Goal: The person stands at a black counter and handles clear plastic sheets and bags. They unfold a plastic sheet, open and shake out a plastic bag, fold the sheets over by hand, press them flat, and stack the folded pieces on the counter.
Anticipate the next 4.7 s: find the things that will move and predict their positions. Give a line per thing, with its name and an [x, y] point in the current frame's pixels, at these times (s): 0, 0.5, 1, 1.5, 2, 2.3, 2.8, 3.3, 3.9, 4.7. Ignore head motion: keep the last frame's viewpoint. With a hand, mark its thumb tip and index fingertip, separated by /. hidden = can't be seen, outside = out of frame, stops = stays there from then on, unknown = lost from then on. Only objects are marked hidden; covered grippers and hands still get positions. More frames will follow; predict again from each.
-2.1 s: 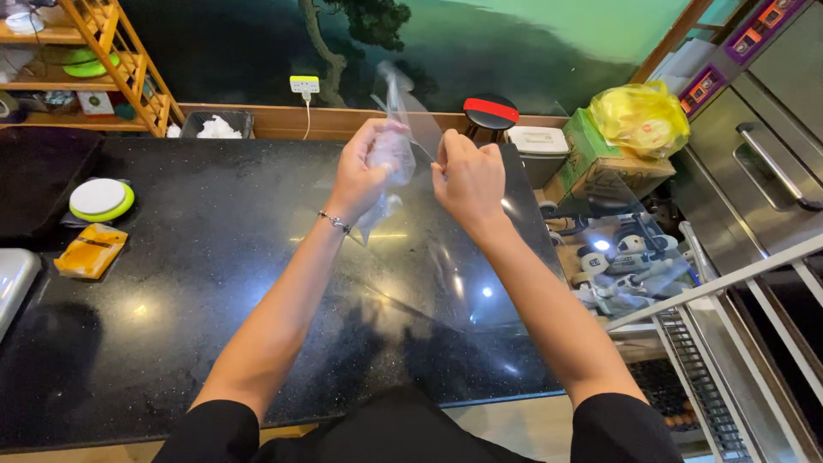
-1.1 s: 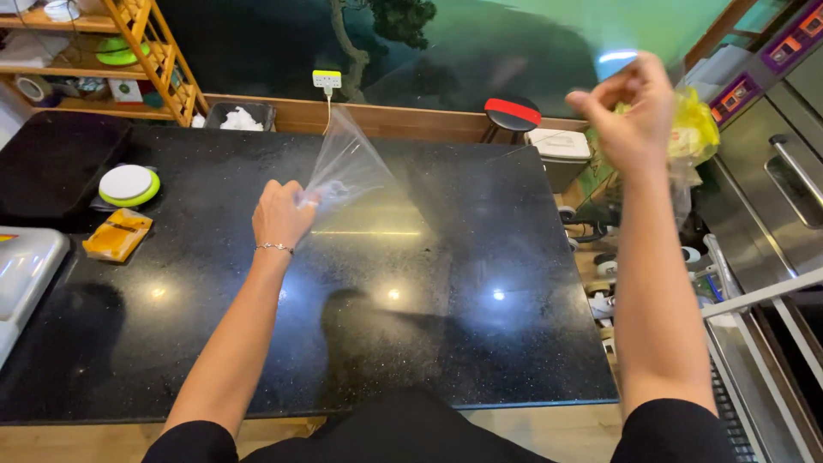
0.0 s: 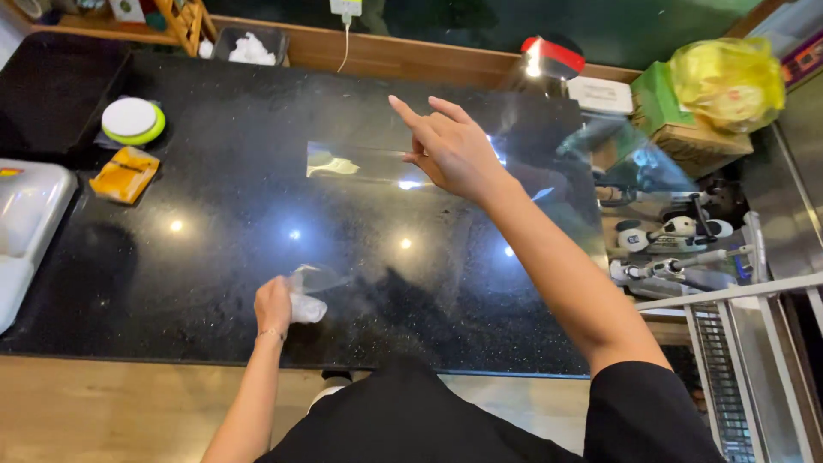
large clear plastic sheet: [508, 174] [474, 169] [474, 172] [502, 161] [502, 161] [502, 161] [502, 161] [487, 154] [412, 170] [237, 204]
thin crumpled plastic film: [306, 298] [241, 292] [230, 244] [431, 199] [555, 216] [539, 242] [562, 234] [546, 208] [502, 274] hidden
left hand: [280, 279]/[287, 286] [210, 285]/[197, 289] [190, 242]/[180, 241] [404, 191]/[400, 178] [522, 260]/[531, 216] [523, 229]/[516, 221] [516, 264]/[558, 237] [438, 178]/[400, 155] [354, 147]/[347, 153] [103, 247]/[102, 252]
right hand: [406, 157]/[393, 98] [394, 216]/[357, 171] [385, 240]/[374, 180] [421, 243]/[436, 170] [597, 182]/[583, 215] [550, 223]/[558, 229] [545, 207]/[518, 226] [540, 184]/[521, 213] [508, 273]/[506, 267] [466, 224]/[462, 246]

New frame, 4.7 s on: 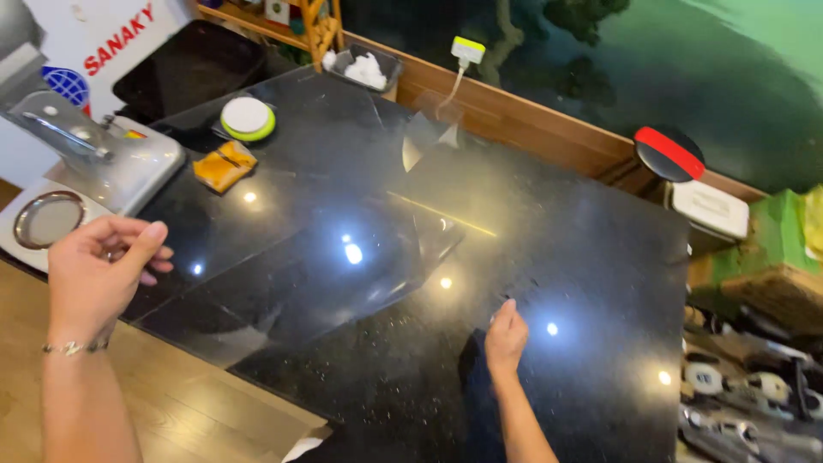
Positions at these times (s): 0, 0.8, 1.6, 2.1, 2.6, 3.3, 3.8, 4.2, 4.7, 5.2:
large clear plastic sheet: [289, 219] [293, 242] [352, 216] [442, 224] [487, 217] [505, 242] [509, 250] [514, 245] [511, 257] [509, 254]
left hand: [159, 230]/[157, 234] [144, 304]/[147, 307] [289, 228]/[288, 234] [419, 211]/[415, 216] [489, 251]/[483, 250] [480, 266]/[487, 264] [533, 339]/[541, 323] [511, 302]/[522, 305] [521, 334]/[532, 331] [519, 339]/[524, 332]
right hand: [508, 301]/[496, 320] [481, 79]/[477, 76] [436, 194]/[445, 191] [360, 403]/[402, 351] [477, 383]/[500, 361] [654, 438]/[638, 408] [556, 356]/[584, 346] [536, 357]/[549, 346] [534, 358]/[539, 345] [524, 372]/[529, 355]

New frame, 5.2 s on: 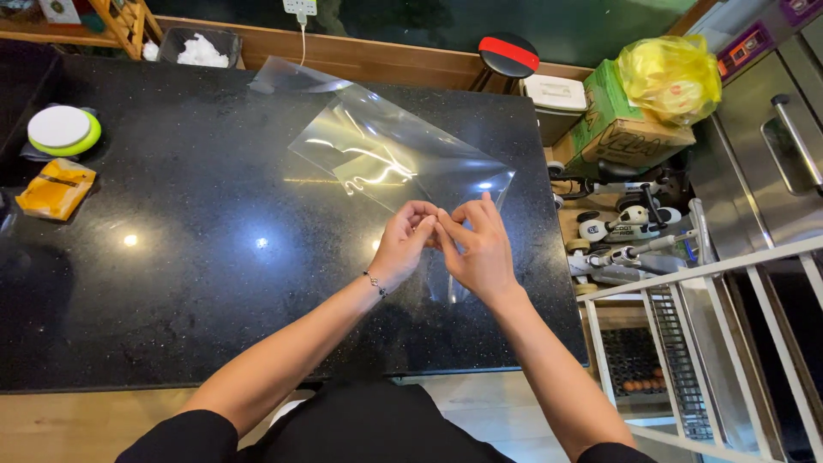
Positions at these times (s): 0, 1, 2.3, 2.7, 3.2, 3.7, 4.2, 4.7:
large clear plastic sheet: [405, 161] [417, 155] [410, 163] [407, 162] [408, 173] [419, 181] [429, 215] [425, 217]
left hand: [432, 218]/[435, 213] [446, 210]/[455, 207] [423, 215]/[425, 203] [415, 208]/[424, 206] [346, 209]/[352, 199] [259, 179]/[268, 177] [284, 178]/[282, 169] [362, 234]/[363, 225]
right hand: [438, 231]/[435, 215] [452, 215]/[458, 206] [432, 218]/[438, 206] [419, 227]/[429, 208] [392, 196]/[364, 204] [409, 172]/[402, 153] [449, 223]/[429, 213] [385, 233]/[384, 206]

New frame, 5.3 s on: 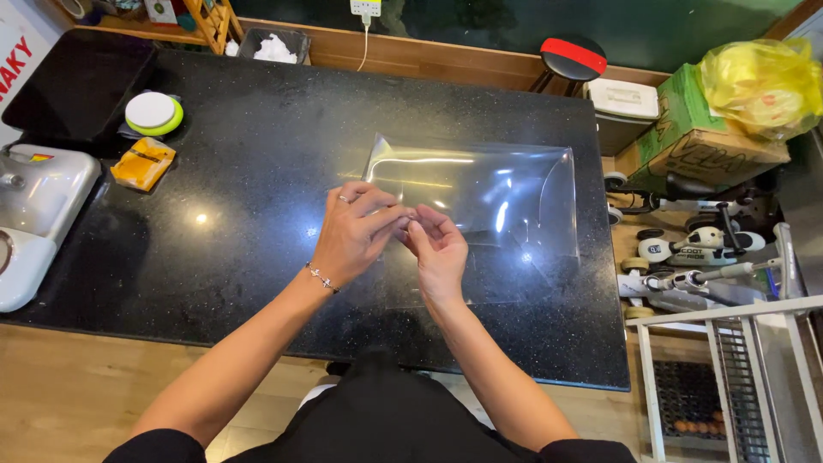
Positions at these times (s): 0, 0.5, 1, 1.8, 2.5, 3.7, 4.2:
large clear plastic sheet: [469, 212] [460, 202] [457, 198] [451, 194] stops
left hand: [400, 226]/[409, 212] [394, 221]/[403, 204] [399, 227]/[408, 211] [401, 233]/[408, 215] [395, 223]/[402, 203] [419, 210]/[409, 197] [405, 223]/[407, 192]
right hand: [415, 223]/[419, 207] [411, 215]/[414, 199] [412, 221]/[415, 205] [414, 226]/[412, 205] [413, 220]/[411, 197] [424, 213]/[414, 214] [422, 221]/[415, 224]

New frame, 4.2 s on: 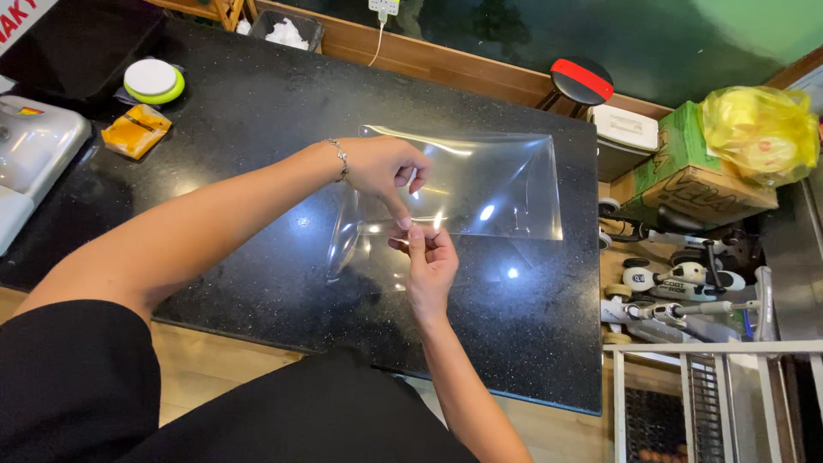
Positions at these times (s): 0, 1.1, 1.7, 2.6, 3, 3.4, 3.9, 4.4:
large clear plastic sheet: [450, 203] [372, 108] [375, 182] [443, 182] [450, 185] [447, 186] [441, 186] [441, 183]
left hand: [401, 228]/[406, 196] [166, 209]/[258, 185] [330, 197]/[338, 218] [448, 234]/[453, 227] [464, 240]/[474, 227] [471, 249]/[481, 241] [474, 243]/[479, 241] [464, 236]/[485, 241]
right hand: [418, 227]/[410, 228] [473, 128]/[473, 110] [436, 272]/[435, 268] [527, 272]/[557, 264] [562, 266]/[567, 258] [487, 255]/[493, 240] stops

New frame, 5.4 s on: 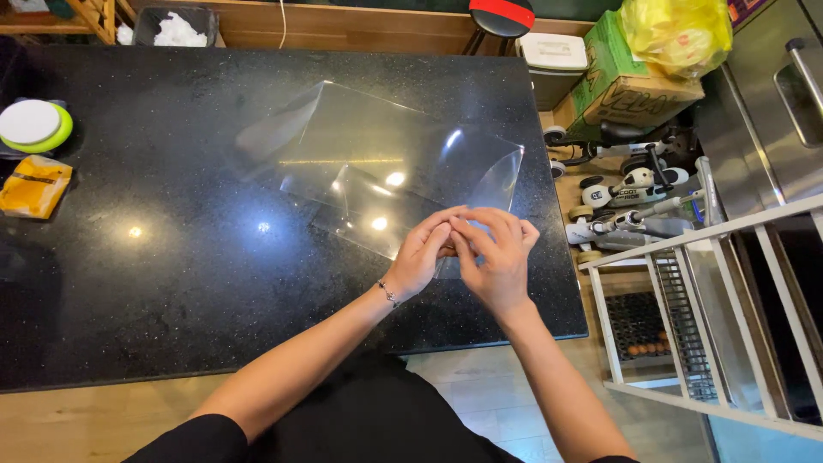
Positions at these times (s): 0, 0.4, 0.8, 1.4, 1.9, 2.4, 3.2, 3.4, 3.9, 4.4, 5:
large clear plastic sheet: [399, 174] [392, 175] [393, 181] [387, 183] [395, 185] [411, 187] [433, 179] [424, 175] [417, 169] [421, 168] [425, 165]
left hand: [445, 224]/[464, 215] [436, 235]/[442, 245] [424, 238]/[436, 246] [426, 238]/[430, 253] [255, 209]/[242, 199] [294, 196]/[295, 181] [340, 220]/[340, 206] [345, 203]/[345, 191] [355, 193]/[352, 182] [356, 198]/[358, 182] [356, 210]/[366, 191]
right hand: [455, 237]/[453, 222] [446, 243]/[444, 228] [439, 250]/[449, 228] [437, 244]/[460, 230] [360, 267]/[348, 261] [360, 203]/[355, 186] [382, 207]/[385, 189] [370, 201]/[375, 185] [363, 186]/[367, 173] [366, 190]/[368, 172] [375, 204]/[371, 189]

